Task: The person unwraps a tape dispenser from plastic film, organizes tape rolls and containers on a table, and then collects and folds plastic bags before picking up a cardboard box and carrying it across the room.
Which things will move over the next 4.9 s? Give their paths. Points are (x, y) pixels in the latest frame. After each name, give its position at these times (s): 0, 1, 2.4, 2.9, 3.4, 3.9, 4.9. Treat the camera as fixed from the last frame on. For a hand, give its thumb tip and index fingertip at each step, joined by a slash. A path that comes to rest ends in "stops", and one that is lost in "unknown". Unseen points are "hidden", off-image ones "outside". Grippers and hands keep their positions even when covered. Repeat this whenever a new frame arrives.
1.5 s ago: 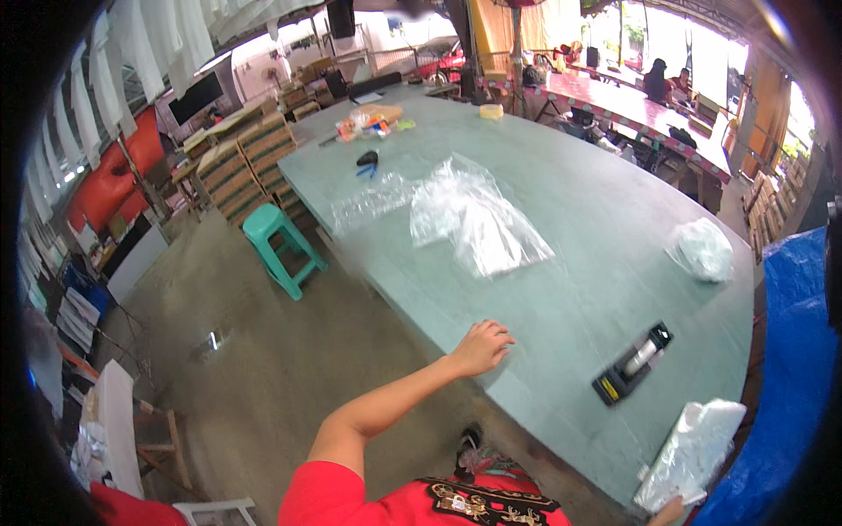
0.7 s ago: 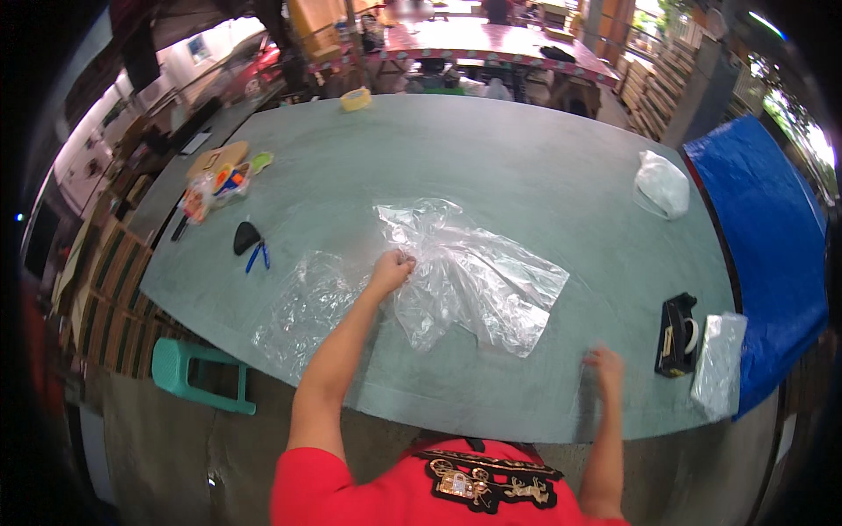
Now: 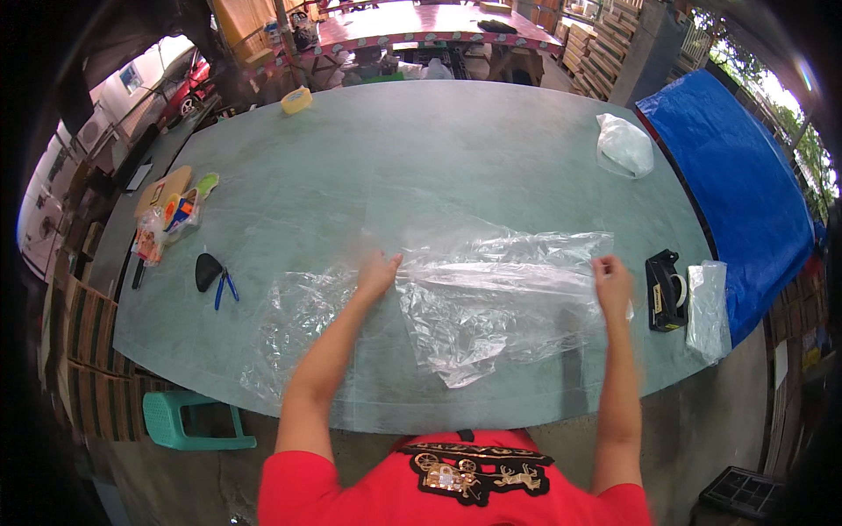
clear plastic bag: (500, 309) (536, 314) (520, 319) (524, 314) (557, 309) (635, 318) (580, 328)
clear plastic bag: (513, 256) (456, 267) stops
left hand: (395, 262)/(384, 265) (397, 288)/(401, 284) (549, 293)/(534, 290) (475, 261)/(468, 259) (524, 270)/(512, 277) (573, 415)/(575, 405) (558, 268)/(560, 251)
right hand: (585, 265)/(591, 266) (436, 302)/(439, 295) (571, 282)/(551, 280) (609, 347)/(603, 354) (619, 346)/(626, 327) (636, 270)/(659, 259) (615, 352)/(612, 342)

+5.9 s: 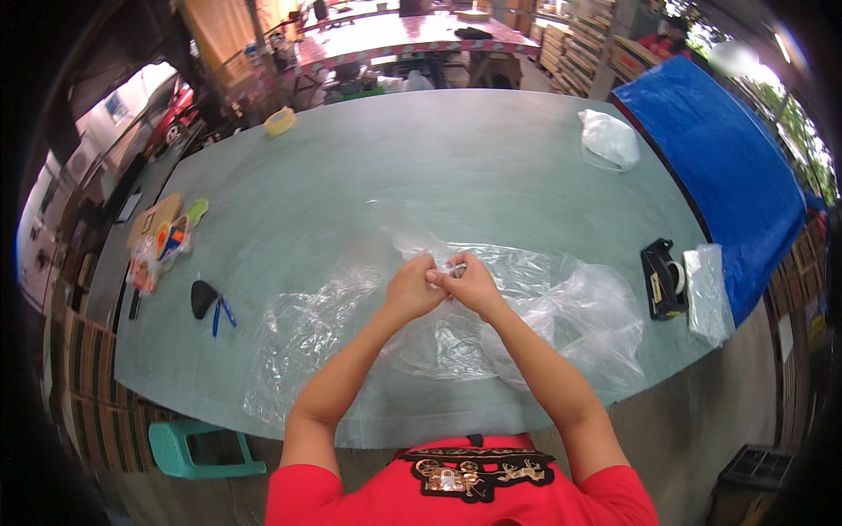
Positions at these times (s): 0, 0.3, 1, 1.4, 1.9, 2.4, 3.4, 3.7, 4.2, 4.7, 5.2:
clear plastic bag: (581, 326) (581, 326) (581, 326) (581, 326) (581, 326) (583, 318) (614, 367) (593, 282) (531, 355) (342, 411) (172, 408)
clear plastic bag: (441, 309) (478, 320) (523, 305) (517, 317) (507, 333) (511, 376) (622, 287) (566, 288) (507, 378) (332, 447) (156, 425)
left hand: (444, 285)/(427, 279) (498, 295)/(477, 292) (508, 292)/(525, 281) (483, 200)/(496, 188) (425, 178)/(437, 169) (488, 286)/(499, 283) (606, 269)/(606, 258) (497, 227)/(497, 222) (452, 344)/(450, 335) (330, 476)/(328, 461) (141, 395)/(136, 383)
right hand: (443, 272)/(449, 272) (491, 277)/(490, 284) (398, 363)/(385, 352) (455, 457)/(450, 455) (491, 457)/(484, 452) (590, 328)/(592, 317) (635, 312)/(641, 279) (688, 272)/(691, 252) (629, 309)/(621, 289) (382, 333)/(401, 321) (201, 400)/(183, 395)

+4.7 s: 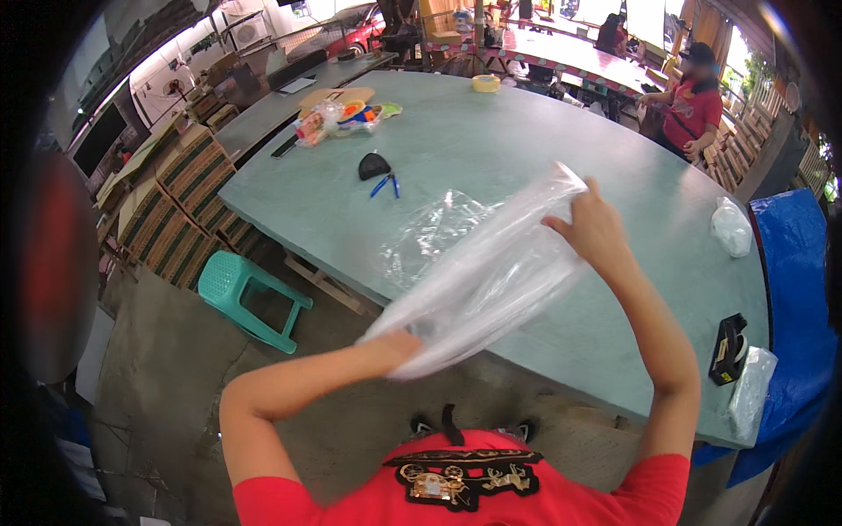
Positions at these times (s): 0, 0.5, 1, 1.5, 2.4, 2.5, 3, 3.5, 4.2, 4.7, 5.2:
clear plastic bag: (484, 276) (319, 210) (383, 146) (402, 151) (412, 145) (404, 131) stops
clear plastic bag: (474, 287) (305, 212) (378, 148) (400, 151) (412, 145) (404, 131) stops
crinkled clear plastic film: (432, 234) (432, 234) (432, 234) (432, 234) (432, 234) (432, 234) (432, 234) (490, 296) (568, 464) outside outside
left hand: (422, 336)/(421, 329) (271, 198)/(270, 189) (343, 166)/(348, 167) (381, 149)/(389, 147) (390, 153)/(397, 153) (391, 142)/(399, 141) (356, 235)/(376, 219) (441, 271)/(469, 245) (608, 456)/(620, 460) (752, 372)/(755, 360) (719, 443)/(733, 419)
right hand: (557, 223)/(571, 224) (392, 195)/(381, 181) (441, 131)/(452, 116) (436, 133)/(447, 127) (409, 125)/(425, 129) (385, 117)/(391, 121) (249, 130)/(257, 123) (465, 320)/(475, 314) (581, 456)/(619, 456) outside outside

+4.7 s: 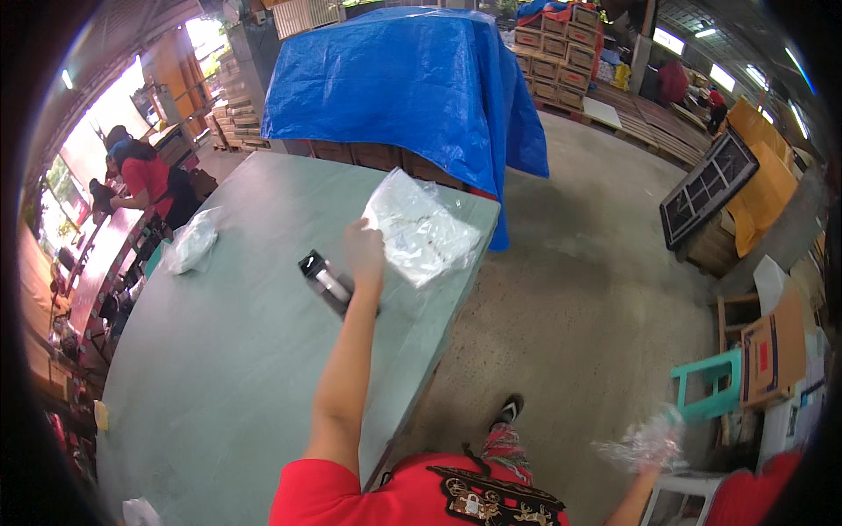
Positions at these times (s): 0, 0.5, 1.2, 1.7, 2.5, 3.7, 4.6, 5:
stack of folded plastic bags: (421, 227) (425, 223) (405, 175) (548, 156) (617, 165) (570, 119) (491, 112) (465, 91)
crinkled clear plastic film: (645, 444) (628, 267) (617, 268) (625, 249) (652, 189) (605, 99) (549, 82) (510, 62)
left hand: (389, 238)/(379, 226) (482, 270)/(458, 246) (394, 171)/(389, 176) (551, 117)/(542, 110) (606, 150)/(609, 146) (568, 115)/(564, 114) (491, 105)/(488, 107) (465, 85)/(462, 87)
right hand: (657, 436)/(656, 429) (635, 251)/(630, 251) (617, 247)/(612, 256) (616, 235)/(611, 238) (629, 183)/(628, 181) (607, 89)/(602, 93) (548, 77)/(545, 77) (512, 58)/(510, 58)

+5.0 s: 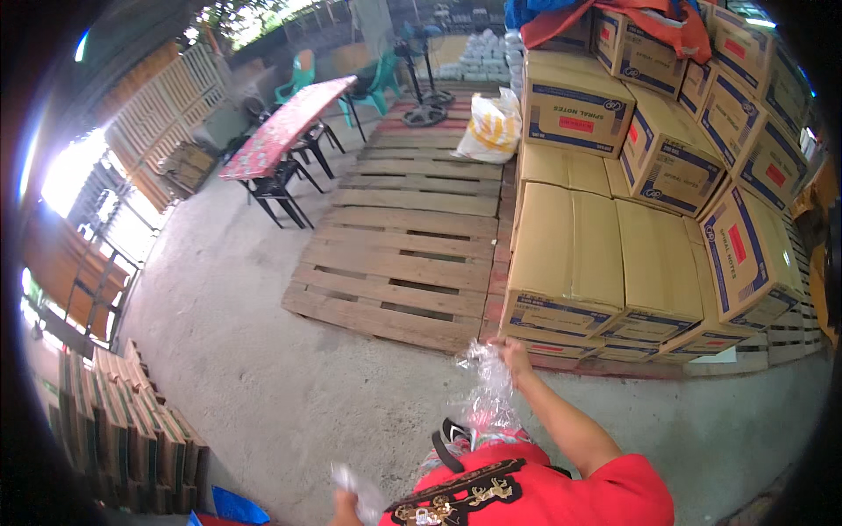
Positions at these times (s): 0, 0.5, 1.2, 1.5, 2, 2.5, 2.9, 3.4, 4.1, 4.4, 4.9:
stack of folded plastic bags: (358, 489) (349, 241) (394, 142) (473, 92) (513, 134) (510, 125) (513, 129) (513, 129) hidden hidden hidden
crinkled clear plastic film: (487, 384) (479, 237) (484, 270) (498, 234) (485, 131) (472, 126) (473, 131) (481, 78) (377, 136) (357, 174) (391, 380)
left hand: (349, 494)/(346, 492) (329, 243)/(328, 240) (396, 127)/(394, 127) (461, 84)/(461, 84) (501, 125)/(500, 130) (515, 117)/(513, 117) (492, 112)/(495, 117) (484, 73)/(493, 89) (378, 134)/(373, 151) (349, 163)/(342, 194) (406, 388)/(399, 401)
right hand: (495, 350)/(488, 345) (477, 202)/(472, 207) (492, 261)/(487, 268) (512, 227)/(512, 231) (494, 133)/(489, 136) (484, 130)/(477, 133) (505, 132)/(503, 140) (507, 77)/(510, 79) (367, 140)/(371, 145) (320, 195)/(327, 198) (357, 402)/(366, 420)

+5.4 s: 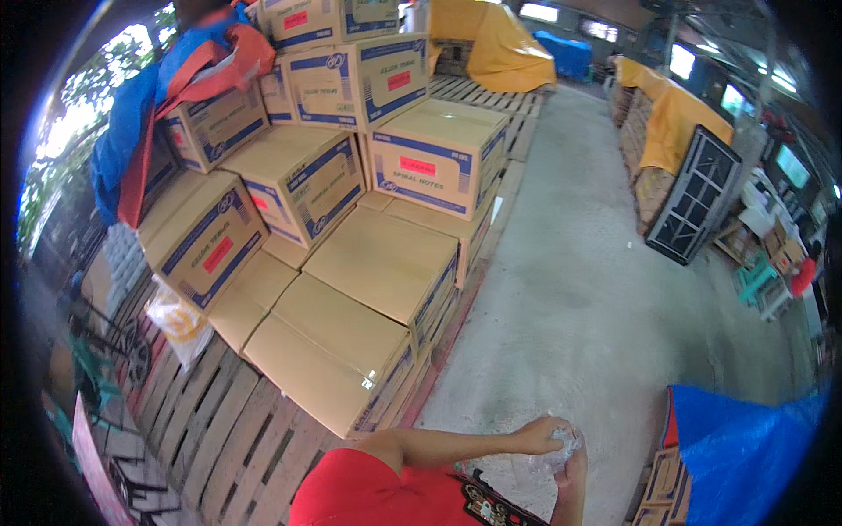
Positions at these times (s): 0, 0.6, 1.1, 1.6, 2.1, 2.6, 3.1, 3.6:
crinkled clear plastic film: (559, 447) (596, 300) (493, 244) (389, 196) (421, 190) (458, 183) (405, 211) (371, 203)
cardboard box of spiral notes: (437, 155) (437, 155) (437, 155) (446, 144) (434, 156) (435, 153) (439, 153) (455, 151)
left hand: (555, 446)/(564, 437) (606, 289)/(606, 282) (491, 232)/(478, 227) (397, 194)/(389, 197) (442, 199)/(434, 202) (452, 176)/(447, 183) (404, 204)/(397, 214) (366, 190)/(362, 203)
right hand: (573, 436)/(565, 426) (613, 281)/(599, 282) (560, 167)/(556, 174) (478, 120)/(469, 130) (405, 115)/(398, 118) (390, 120)/(387, 122) (433, 113)/(432, 116) (467, 117)/(468, 118)

